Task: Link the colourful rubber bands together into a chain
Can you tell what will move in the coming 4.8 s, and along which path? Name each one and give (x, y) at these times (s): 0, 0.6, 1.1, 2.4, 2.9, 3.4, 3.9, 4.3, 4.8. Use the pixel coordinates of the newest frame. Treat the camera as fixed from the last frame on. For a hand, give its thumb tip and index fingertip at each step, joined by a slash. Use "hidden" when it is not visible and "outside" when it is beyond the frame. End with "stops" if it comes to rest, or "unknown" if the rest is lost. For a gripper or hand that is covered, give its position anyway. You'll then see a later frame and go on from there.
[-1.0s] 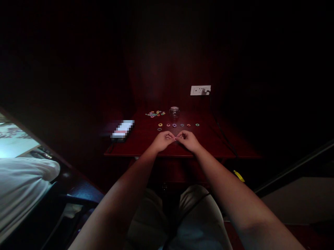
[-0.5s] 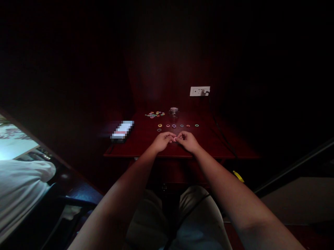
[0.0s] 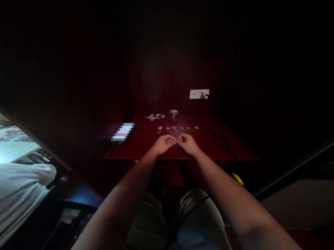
pink rubber band: (176, 142) (176, 140) (177, 140) (173, 136) (173, 136) (174, 137) (174, 136) stops
left hand: (177, 143)/(177, 142) (175, 141)/(175, 142) (174, 141)/(174, 141) (169, 136)/(167, 139) (170, 137)/(172, 140) (171, 137)/(171, 140) (173, 139)/(174, 137) (174, 139)/(175, 137) (174, 139)/(172, 137)
right hand: (175, 141)/(178, 142) (177, 141)/(178, 142) (180, 141)/(182, 142) (175, 136)/(180, 138) (176, 136)/(179, 139) (176, 135)/(180, 139) (176, 133)/(178, 136) stops

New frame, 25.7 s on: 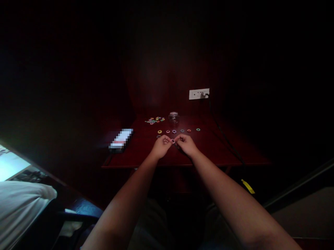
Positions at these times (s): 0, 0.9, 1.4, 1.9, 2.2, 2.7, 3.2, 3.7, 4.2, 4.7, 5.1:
pink rubber band: (173, 141) (174, 141) (173, 141) (173, 141) (173, 140) (170, 136) (167, 129) stops
left hand: (174, 142)/(171, 142) (173, 142)/(172, 142) (171, 141)/(171, 141) (172, 141)/(172, 141) (173, 141)/(172, 141) (169, 137)/(168, 136) (168, 130)/(168, 129) (166, 125)/(166, 125) (154, 127)/(153, 123) (154, 126)/(152, 124) (152, 126)/(151, 127)
right hand: (177, 142)/(175, 142) (174, 141)/(175, 142) (174, 142)/(175, 143) (175, 142)/(175, 143) (175, 142)/(175, 143) (176, 145)/(176, 145) (174, 145)/(174, 148) stops

